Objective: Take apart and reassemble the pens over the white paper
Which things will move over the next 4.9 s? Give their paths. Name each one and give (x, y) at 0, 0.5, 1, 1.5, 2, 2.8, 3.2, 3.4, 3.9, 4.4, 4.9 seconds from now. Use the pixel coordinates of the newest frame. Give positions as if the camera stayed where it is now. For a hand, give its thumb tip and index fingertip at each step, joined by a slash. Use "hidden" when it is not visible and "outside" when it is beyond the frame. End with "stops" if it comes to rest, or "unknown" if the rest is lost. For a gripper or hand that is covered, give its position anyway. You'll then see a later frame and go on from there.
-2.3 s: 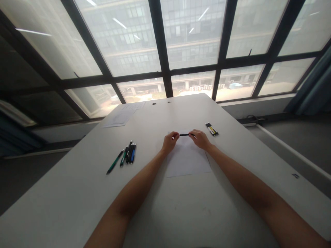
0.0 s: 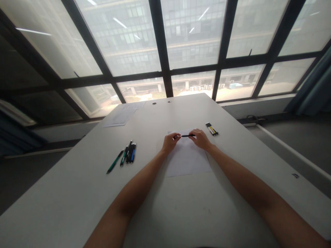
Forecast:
black pen barrel: (190, 136) (194, 132) (197, 134) (197, 134) stops
thin pen ink refill: hidden (182, 134) (181, 135) (182, 137) (184, 138) (184, 139) (185, 139) (186, 139) stops
left hand: (180, 137)/(181, 136) (178, 135)/(179, 135) (178, 136)/(179, 137) (180, 137)/(181, 138) (181, 138)/(182, 139) (181, 140)/(182, 140) (180, 140)/(181, 139) (179, 137)/(180, 138) (178, 138)/(180, 138) (170, 130)/(174, 133) (176, 137)/(179, 132)
right hand: (190, 137)/(189, 136) (195, 133)/(194, 133) (197, 134)/(196, 134) (195, 131)/(193, 131) (188, 139)/(186, 139) (189, 138)/(187, 140) (190, 138)/(189, 139) (191, 138)/(190, 139) (191, 136)/(190, 137) stops

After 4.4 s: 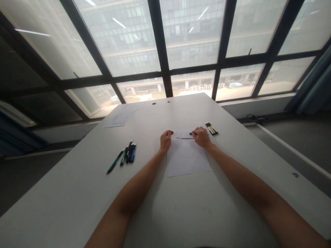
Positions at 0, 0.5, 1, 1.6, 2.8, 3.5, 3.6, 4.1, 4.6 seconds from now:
left hand: (170, 131)/(174, 133) (176, 137)/(178, 132) (175, 136)/(178, 134) (169, 133)/(173, 130) (178, 133)/(178, 134) (180, 131)/(182, 131) (180, 132)/(182, 131) (180, 134)/(181, 134) (182, 135)/(183, 136)

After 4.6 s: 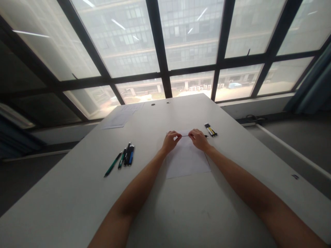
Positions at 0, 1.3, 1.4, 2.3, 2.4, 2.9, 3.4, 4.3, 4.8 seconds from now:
left hand: (181, 137)/(182, 137) (172, 143)/(172, 143) (173, 142)/(173, 142) (179, 133)/(178, 132) (179, 133)/(178, 132) (181, 134)/(179, 134) (181, 135)/(180, 133) (182, 138)/(182, 136) (181, 139)/(183, 139)

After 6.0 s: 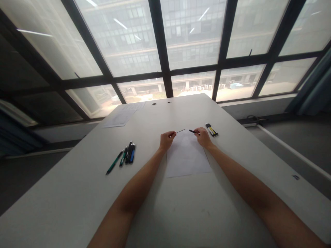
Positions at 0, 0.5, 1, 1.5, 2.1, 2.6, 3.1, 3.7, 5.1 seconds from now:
black pen barrel: (195, 133) (195, 132) (192, 135) (190, 136) stops
right hand: (196, 133)/(193, 132) (195, 133)/(193, 132) (191, 135)/(188, 135) (190, 138)/(186, 136) stops

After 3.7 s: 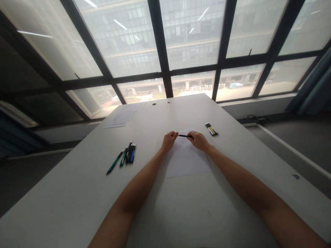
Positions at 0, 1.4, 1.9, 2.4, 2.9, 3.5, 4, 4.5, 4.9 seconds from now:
black pen barrel: (188, 136) (188, 136) (189, 136) (188, 137) (188, 136) (189, 138) (189, 135) (189, 132) (197, 134)
right hand: (188, 138)/(188, 138) (188, 137)/(187, 138) (188, 138)/(187, 135) (188, 138)/(187, 137) (188, 137)/(186, 136) (188, 139)/(188, 138) (188, 136)/(190, 135) (191, 130)/(191, 129) (205, 122)/(200, 130)

